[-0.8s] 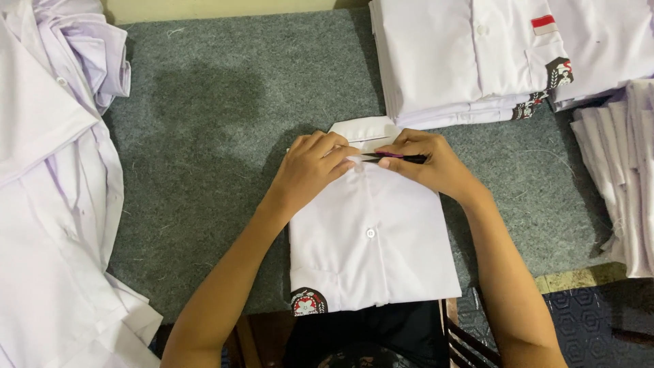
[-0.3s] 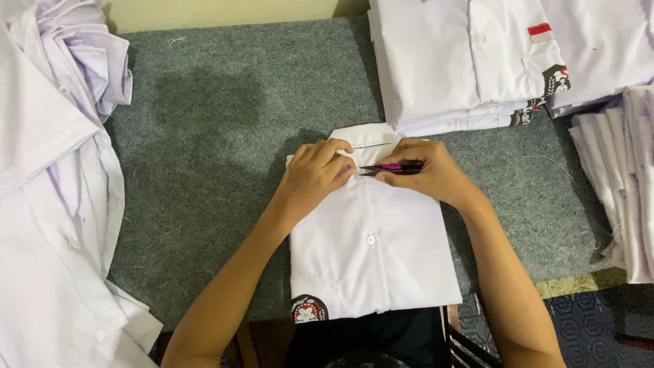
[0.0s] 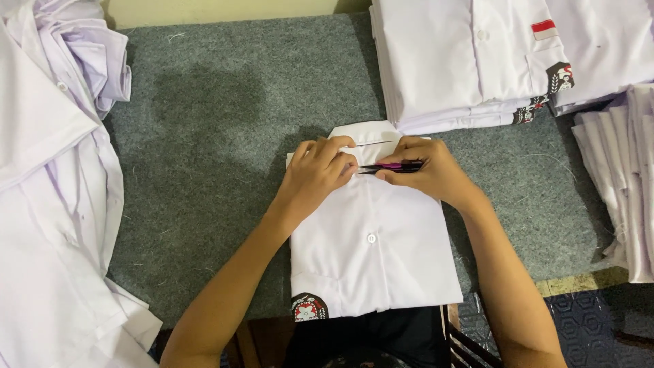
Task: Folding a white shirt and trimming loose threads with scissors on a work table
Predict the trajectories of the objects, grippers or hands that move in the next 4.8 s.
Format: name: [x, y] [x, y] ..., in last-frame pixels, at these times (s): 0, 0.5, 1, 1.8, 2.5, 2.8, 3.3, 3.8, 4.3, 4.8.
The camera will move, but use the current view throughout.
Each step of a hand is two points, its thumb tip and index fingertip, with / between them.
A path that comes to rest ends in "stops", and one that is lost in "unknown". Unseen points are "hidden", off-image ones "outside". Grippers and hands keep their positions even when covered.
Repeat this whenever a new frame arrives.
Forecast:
black and pink thread snips: [390, 168] [390, 167] [389, 167] [391, 167] [424, 123] [417, 134] [398, 155] [398, 154] [400, 155] [427, 226]
left hand: [354, 165]/[345, 165] [353, 164]/[345, 164] [354, 164]/[346, 163] [355, 162]/[345, 164] [257, 109]/[259, 119] [263, 117]/[252, 106] [367, 240]/[373, 229] [369, 230]/[365, 226] [369, 226]/[366, 231] [363, 222]/[368, 226]
right hand: [379, 177]/[378, 164] [377, 176]/[377, 164] [377, 176]/[377, 164] [379, 175]/[377, 164] [413, 125]/[411, 122] [397, 148]/[401, 140] [401, 132]/[398, 172] [397, 143]/[388, 164] [405, 133]/[395, 172] [422, 241]/[411, 220]

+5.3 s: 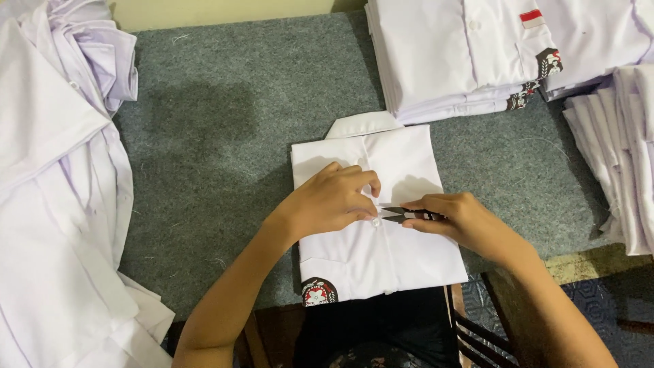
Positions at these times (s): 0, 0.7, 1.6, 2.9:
left hand: [366, 216]/[367, 215] [370, 216]/[369, 212] [371, 210]/[363, 211] [371, 195]/[361, 211]

